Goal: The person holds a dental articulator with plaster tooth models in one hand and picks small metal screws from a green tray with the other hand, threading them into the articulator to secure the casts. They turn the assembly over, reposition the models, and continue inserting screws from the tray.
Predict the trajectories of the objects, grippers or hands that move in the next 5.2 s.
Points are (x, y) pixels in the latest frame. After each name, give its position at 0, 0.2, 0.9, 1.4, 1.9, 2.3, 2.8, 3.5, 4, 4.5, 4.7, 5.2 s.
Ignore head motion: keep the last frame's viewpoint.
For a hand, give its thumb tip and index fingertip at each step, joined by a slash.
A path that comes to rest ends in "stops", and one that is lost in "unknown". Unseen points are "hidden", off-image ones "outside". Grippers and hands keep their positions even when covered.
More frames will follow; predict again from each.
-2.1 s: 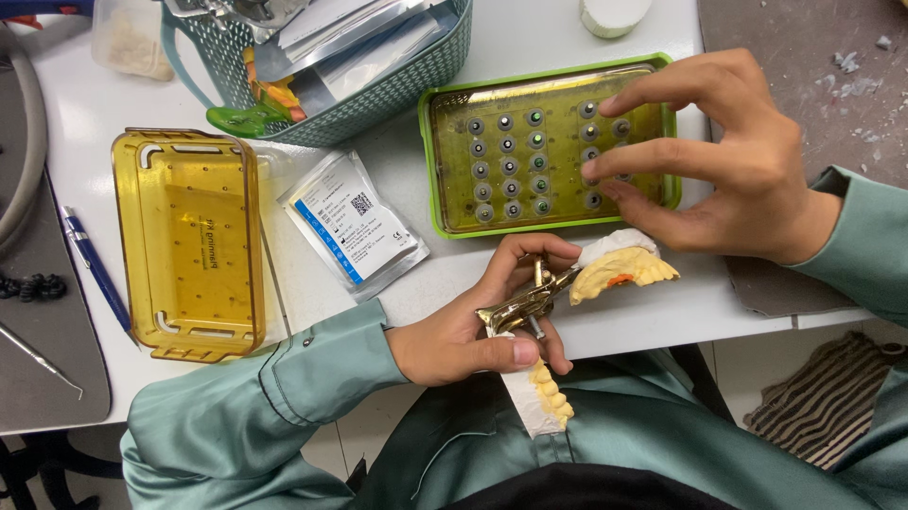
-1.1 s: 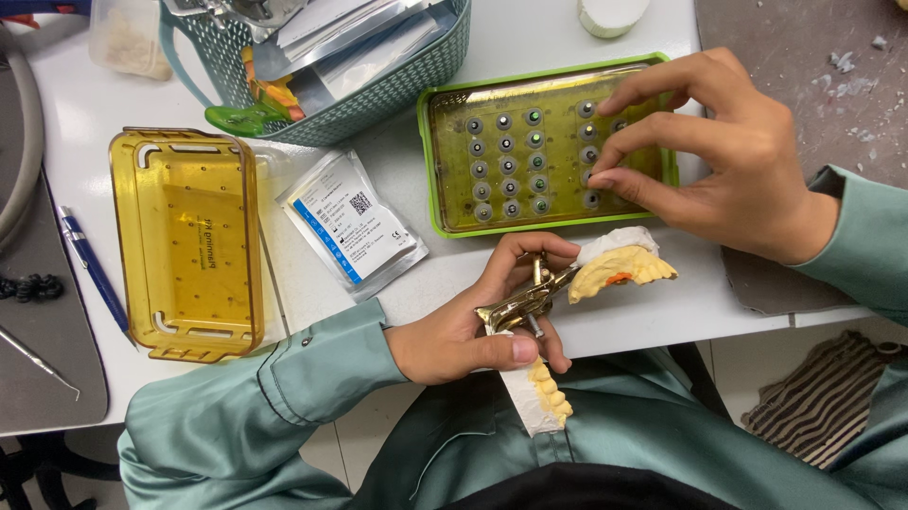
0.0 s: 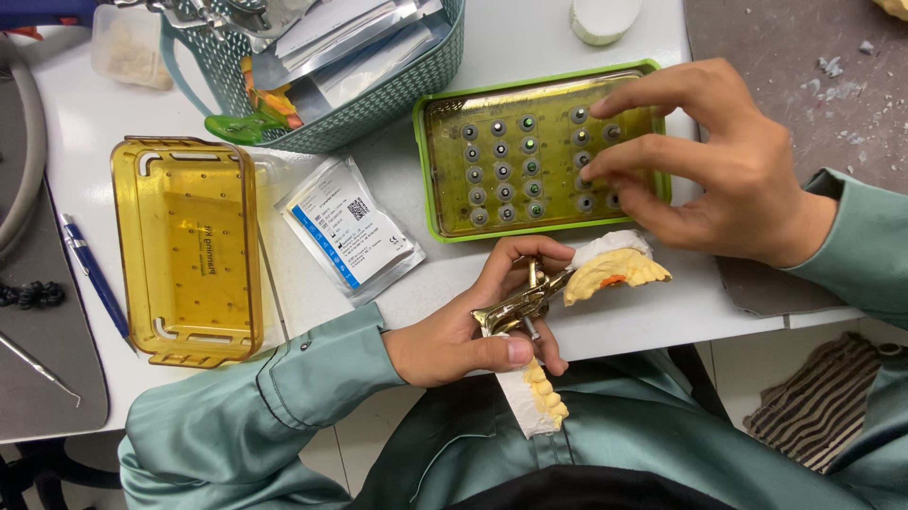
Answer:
left hand: (530, 350)/(561, 251) (531, 353)/(561, 252) (533, 349)/(566, 249) (538, 347)/(567, 245) (535, 344)/(566, 244) (539, 341)/(567, 244) (542, 340)/(570, 242) (542, 336)/(570, 239) (535, 339)/(563, 242) (531, 342)/(562, 249) stops
right hand: (627, 178)/(602, 171) (638, 181)/(601, 176) (615, 154)/(600, 142) (612, 153)/(600, 140) (608, 157)/(604, 142) (609, 155)/(601, 137) (608, 158)/(596, 141) (603, 152)/(606, 139) (679, 115)/(641, 121) (642, 146)/(580, 155) (674, 112)/(612, 116) (634, 111)/(622, 91)

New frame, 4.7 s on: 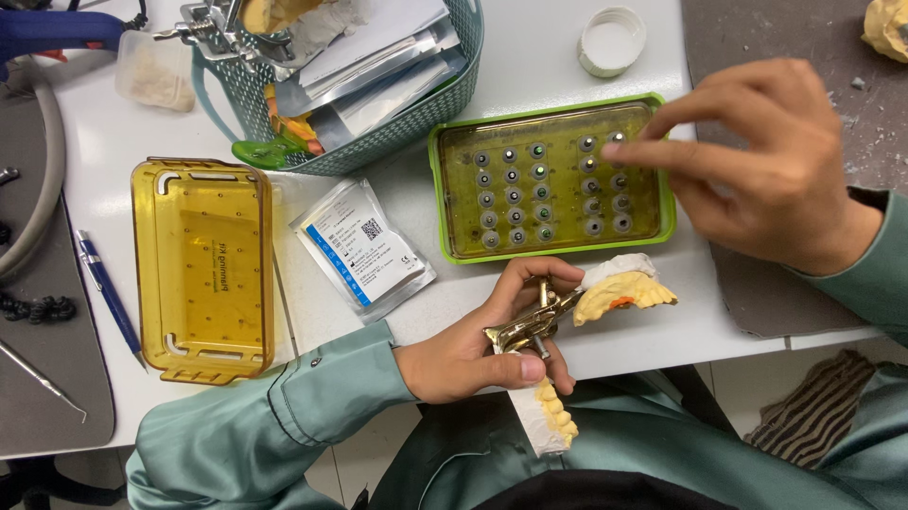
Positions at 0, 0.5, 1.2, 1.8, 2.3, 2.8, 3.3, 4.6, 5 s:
brass articulator with plaster tooth models: (556, 331) (559, 331) (557, 330) (555, 329) (536, 322) (530, 320) (516, 309) stops
left hand: (543, 370)/(570, 275) (542, 372)/(572, 276) (543, 369)/(573, 276) (540, 367)/(572, 274) (492, 304)/(579, 252) (487, 280)/(580, 257) (466, 254)/(577, 263) (468, 254)/(578, 267) (462, 250)/(576, 266)
right hand: (679, 145)/(621, 149) (641, 143)/(630, 125) (629, 133)/(627, 115) (644, 138)/(640, 122) (652, 301)/(639, 281) (627, 285)/(620, 262) (619, 283)/(616, 262) (620, 284)/(608, 252) (616, 287)/(605, 256)

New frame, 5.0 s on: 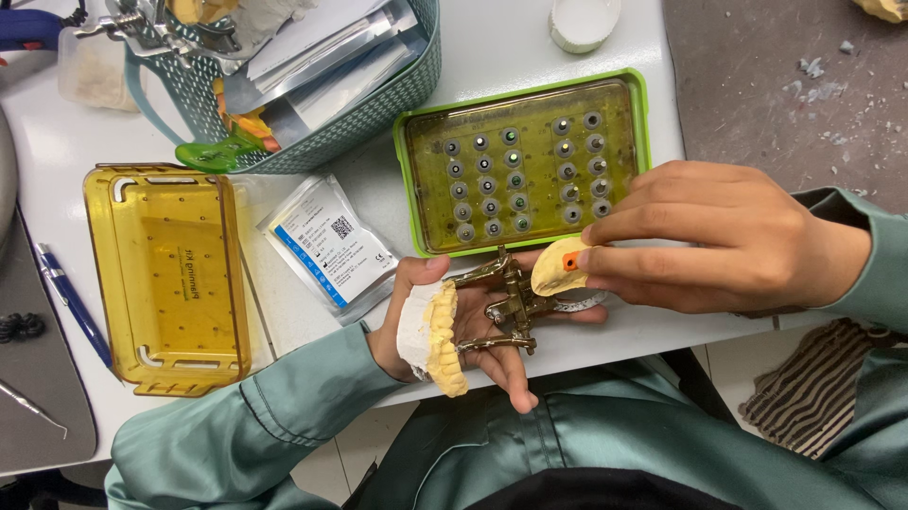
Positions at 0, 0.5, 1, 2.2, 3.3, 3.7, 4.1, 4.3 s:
brass articulator with plaster tooth models: (497, 305) (496, 302) (498, 304) (513, 306) (519, 300) (517, 289) stops
left hand: (437, 253)/(562, 262) (438, 251)/(562, 260) (441, 256)/(565, 260) (477, 339)/(537, 217) (482, 318)/(559, 202) (472, 311)/(563, 199) stops
right hand: (601, 286)/(586, 254) (596, 282)/(590, 243) (604, 286)/(591, 249) (604, 371)/(578, 374) (615, 392)/(579, 380) (572, 362)/(564, 352) (711, 415)/(681, 402) (722, 255)/(696, 241)

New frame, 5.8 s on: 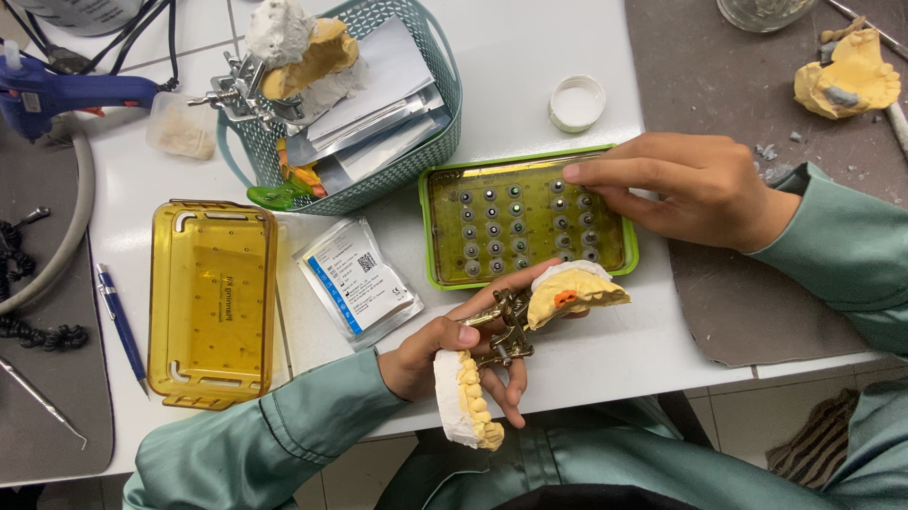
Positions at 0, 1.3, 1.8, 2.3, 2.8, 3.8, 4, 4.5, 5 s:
brass articulator with plaster tooth models: (511, 333) (505, 348) (503, 391) (539, 389) (559, 390) (673, 27) (668, 19) (671, 28) (657, 35)
silver articulator with plaster tooth models: (288, 68) (288, 68) (288, 68) (288, 68) (288, 68) (288, 68) (288, 68) (275, 59) (145, 97)
left hand: (471, 342)/(547, 267) (462, 340)/(552, 262) (464, 373)/(564, 276) (496, 354)/(547, 271) (523, 396)/(505, 324) (321, 135)/(235, 36) (321, 95)/outside (296, 49)/(245, 7) (98, 65)/(220, 16)
right hand: (595, 191)/(571, 175) (626, 194)/(587, 197) (614, 390)/(582, 339) (606, 427)/(572, 362) (606, 462)/(560, 365) (660, 76)/(689, 21) (651, 89)/(661, 24) (655, 94)/(651, 21) (640, 104)/(647, 21)

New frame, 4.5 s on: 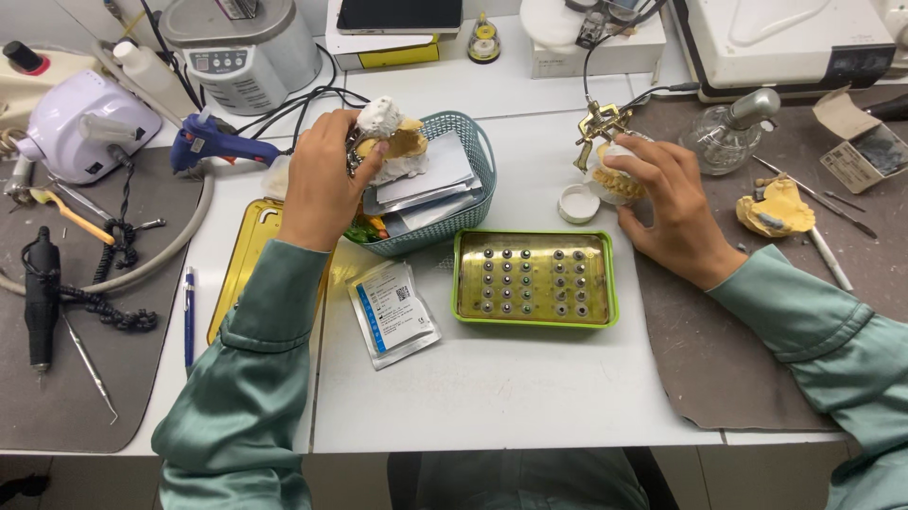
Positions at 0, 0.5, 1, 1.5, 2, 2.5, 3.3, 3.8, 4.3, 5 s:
brass articulator with plaster tooth models: (611, 156) (604, 160) (600, 172) stops
silver articulator with plaster tooth models: (383, 142) (366, 133) (500, 248) (554, 300) (562, 311) (558, 317) (557, 309) (552, 292) (552, 309) (551, 311)
left hand: (385, 143)/(360, 116) (312, 126)/(361, 116) (456, 231)/(493, 210) (519, 299)/(528, 254) (523, 325)/(549, 254) (533, 374)/(547, 272) (544, 370)/(515, 279) (533, 341)/(517, 256) (514, 331)/(533, 274) (517, 334)/(532, 269)
right hand: (622, 207)/(613, 158) (612, 213)/(611, 158) (624, 209)/(616, 163) (598, 374)/(595, 290) (590, 379)/(608, 303) (581, 359)/(577, 371) (587, 353)/(581, 351) (607, 353)/(587, 292) (591, 378)/(587, 315) (594, 384)/(583, 318)

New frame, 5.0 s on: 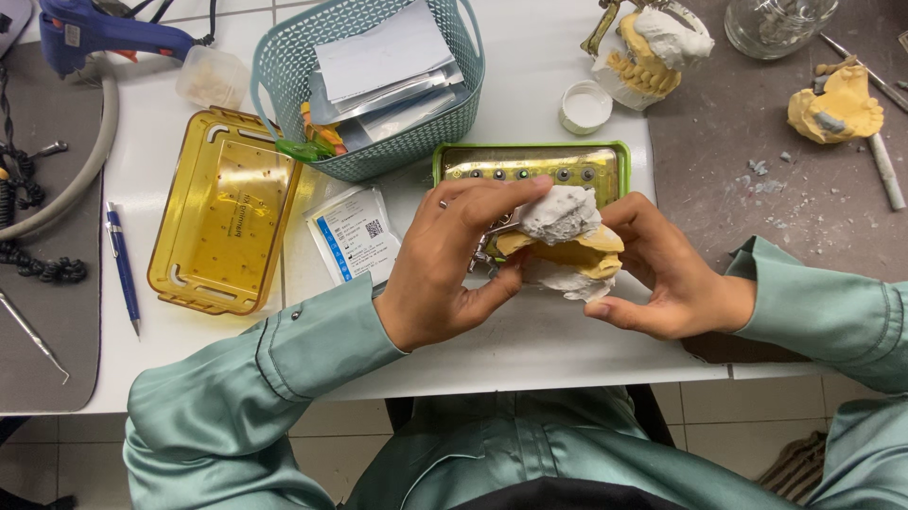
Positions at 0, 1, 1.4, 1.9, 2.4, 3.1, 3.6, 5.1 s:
brass articulator with plaster tooth models: (645, 47) (645, 47) (645, 47) (645, 47) (645, 47) (645, 47) (645, 47) (632, 112)
silver articulator with plaster tooth models: (556, 244) (544, 279) (547, 286) (565, 243) (559, 224) (554, 252) (530, 243) (501, 170)
left hand: (512, 266)/(534, 191) (525, 265)/(525, 284) (527, 267)/(514, 273) (541, 317)/(542, 222) (523, 287)/(533, 192) (555, 328)/(524, 232) (544, 314)/(494, 218) (525, 255)/(473, 146)
right hand: (597, 316)/(589, 242) (587, 338)/(583, 222) (582, 344)/(557, 216) (580, 311)/(594, 177) (582, 286)/(612, 165) (576, 325)/(605, 220) (638, 163)/(667, 117) (596, 177)/(663, 87)

